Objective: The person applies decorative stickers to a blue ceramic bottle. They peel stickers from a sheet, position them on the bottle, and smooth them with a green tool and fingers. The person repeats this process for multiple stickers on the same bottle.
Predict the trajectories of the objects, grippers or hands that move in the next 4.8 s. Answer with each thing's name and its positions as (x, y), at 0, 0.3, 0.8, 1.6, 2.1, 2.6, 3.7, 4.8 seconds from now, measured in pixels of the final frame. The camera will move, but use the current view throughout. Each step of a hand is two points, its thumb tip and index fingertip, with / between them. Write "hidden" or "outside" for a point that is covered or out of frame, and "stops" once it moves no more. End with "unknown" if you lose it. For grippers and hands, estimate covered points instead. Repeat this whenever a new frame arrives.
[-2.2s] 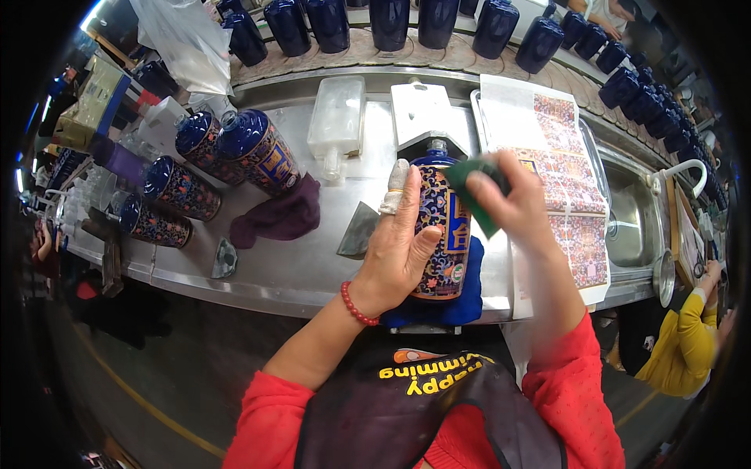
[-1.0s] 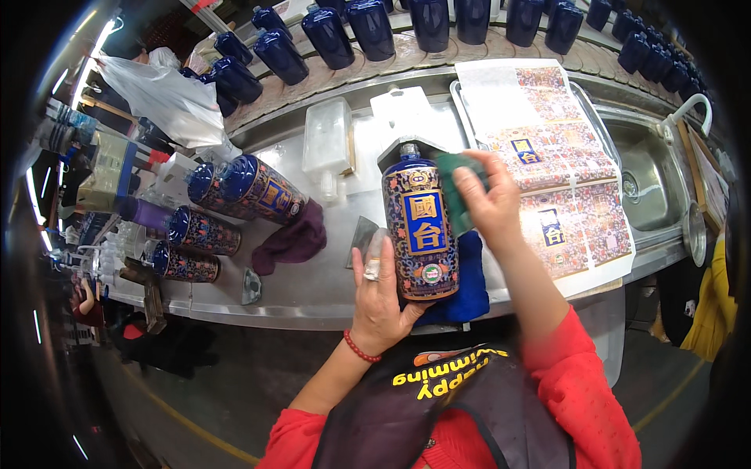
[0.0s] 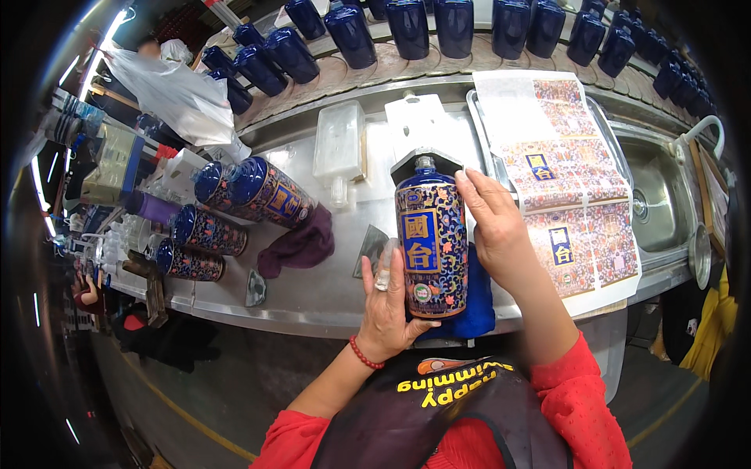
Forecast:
green squeegee card: (495, 189) (494, 178) (500, 218) (507, 272) (508, 271) (459, 251) (507, 252) (455, 254)
left hand: (439, 326)/(391, 249) (446, 315)/(391, 251) (448, 316)/(400, 248) (429, 296)/(456, 281) (426, 298)/(450, 278) (442, 304)/(421, 257) (464, 316)/(479, 256) (441, 200)/(447, 146)
right hand: (485, 218)/(459, 178) (498, 202)/(491, 154) (504, 199)/(502, 181) (511, 258)/(510, 239) (513, 259)/(510, 240) (460, 241)/(464, 219) (508, 238)/(509, 222) (463, 237)/(461, 217)

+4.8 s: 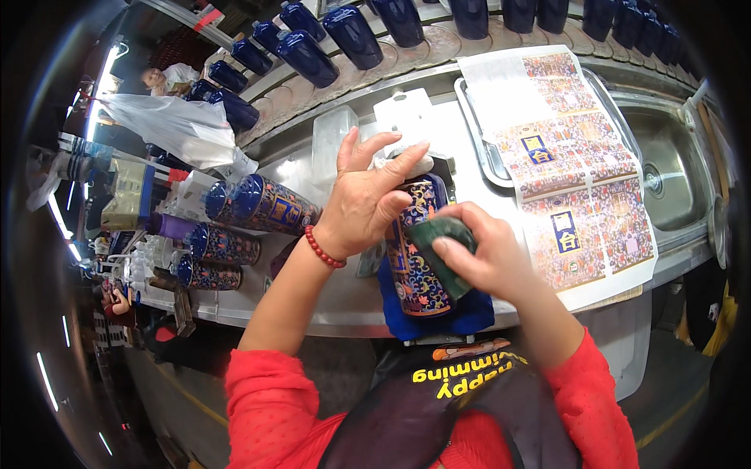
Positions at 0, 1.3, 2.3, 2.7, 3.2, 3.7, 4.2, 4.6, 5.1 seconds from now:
green squeegee card: (441, 252) (476, 224) (447, 280) (451, 220) (483, 289) (449, 351) (486, 249) (450, 220) (423, 223)
left hand: (412, 201)/(421, 144) (408, 238)/(410, 187) (440, 306)/(396, 251) (440, 302)/(390, 248) stops
right hand: (446, 234)/(445, 214) (474, 216)/(474, 191) (443, 281)/(424, 273) (475, 236)/(456, 222) (480, 303)/(465, 285) (465, 345)/(445, 344) (486, 232)/(482, 217) (448, 203)/(443, 178) (424, 207)/(418, 178)

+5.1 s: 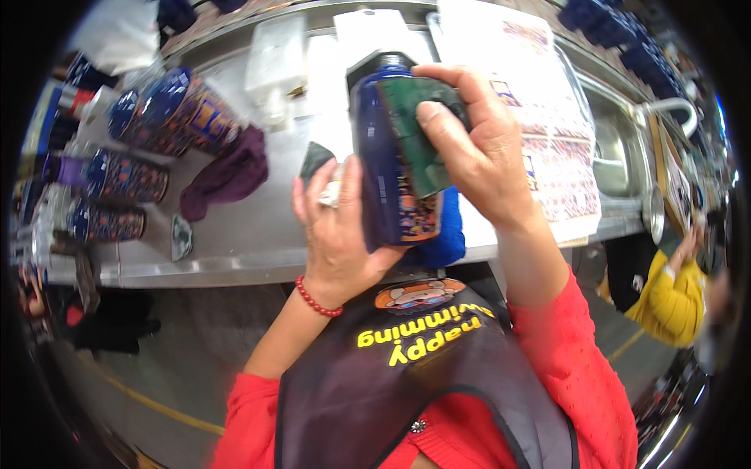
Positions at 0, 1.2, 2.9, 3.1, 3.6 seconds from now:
left hand: (404, 240)/(353, 159) (399, 240)/(347, 176) (550, 338)/(564, 328) (538, 331)/(551, 320) (195, 271)/(212, 238)
right hand: (429, 112)/(421, 80) (595, 114)/(593, 108) (573, 56)/(568, 40) (568, 61)/(559, 45) (542, 32)/(553, 22)

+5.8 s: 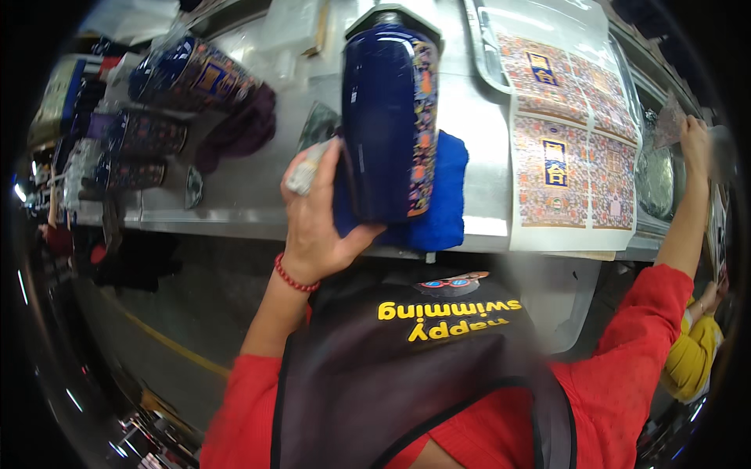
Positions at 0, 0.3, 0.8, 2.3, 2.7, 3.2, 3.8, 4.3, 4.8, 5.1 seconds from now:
blue ceramic bottle being decorated: (390, 120) (383, 128) (365, 179) stops
green squeegee card: hidden hidden hidden hidden hidden hidden (510, 154) (514, 167) (521, 166) (540, 153)
floral decal with gold characters: (667, 122) (638, 79) (404, 181) (447, 257) (476, 267) (463, 215) (387, 104) (430, 142) (434, 154) (455, 151)
left hand: (377, 224)/(329, 145) (385, 201)/(349, 131) (385, 225)/(327, 105) (426, 226)/(454, 171) (431, 233)/(415, 188) (391, 204)/(391, 179) (348, 160)/(352, 140) (419, 132)/(444, 116) (390, 143)/(428, 144) (412, 146)/(430, 136)
right hand: (683, 118)/(687, 117) (668, 61)/(667, 50) (595, 57)/(608, 47) (511, 196)/(576, 189) (512, 210)/(583, 208) (532, 170)/(590, 168) (464, 161)/(463, 165) (468, 173)/(455, 166) (473, 172)/(463, 165) (485, 171)/(476, 165)

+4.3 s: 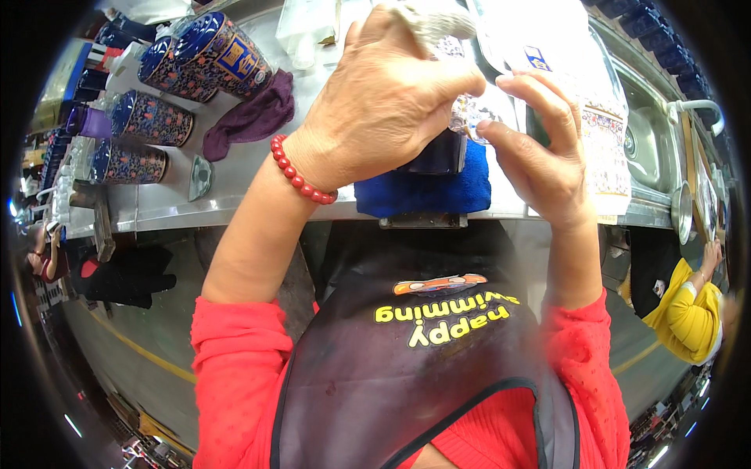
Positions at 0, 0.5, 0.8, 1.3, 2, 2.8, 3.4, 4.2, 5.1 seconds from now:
green squeegee card: (536, 124) (543, 121) (560, 106) (591, 76) (622, 68) (666, 81) hidden hidden hidden
floral decal with gold characters: (467, 103) (466, 120) (486, 113) (539, 84) (510, 50) (560, 104) (473, 2) (486, 62) (461, 81)
left hand: (469, 85)/(493, 70) (429, 107)/(465, 105) (453, 106)/(471, 96) (475, 70)/(484, 43) (642, 59)/(595, 27) (549, 41)/(543, 41) outside (522, 12)/outside (523, 32)/(490, 12)
right hand: (495, 135)/(489, 124) (502, 131)/(498, 121) (512, 131)/(507, 122) (550, 104)/(563, 112) (569, 34)/(562, 53) (611, 54)/(601, 40) (483, 74)/(470, 62) (537, 88)/(556, 11) (526, 33)/(538, 3)

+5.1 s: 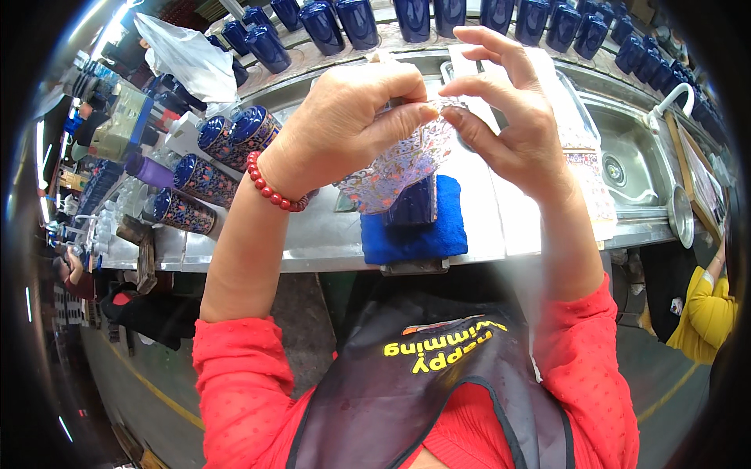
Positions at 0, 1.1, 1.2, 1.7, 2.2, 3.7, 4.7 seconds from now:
floral decal with gold characters: (401, 158) (616, 171) (613, 185) (630, 168) (578, 115) (412, 173) (405, 157)
left hand: (428, 118)/(413, 109) (389, 69)/(397, 74) (311, 107)/(318, 116) (378, 256)/(343, 212) (404, 232)/(373, 180) (377, 130)/(375, 134) (401, 185)/(383, 135)
right hand: (442, 114)/(443, 90) (630, 158)/(634, 163) (627, 173)/(631, 178) (640, 136)/(644, 137) (609, 84)/(604, 73) (444, 118)/(452, 118) (433, 177)/(426, 128)

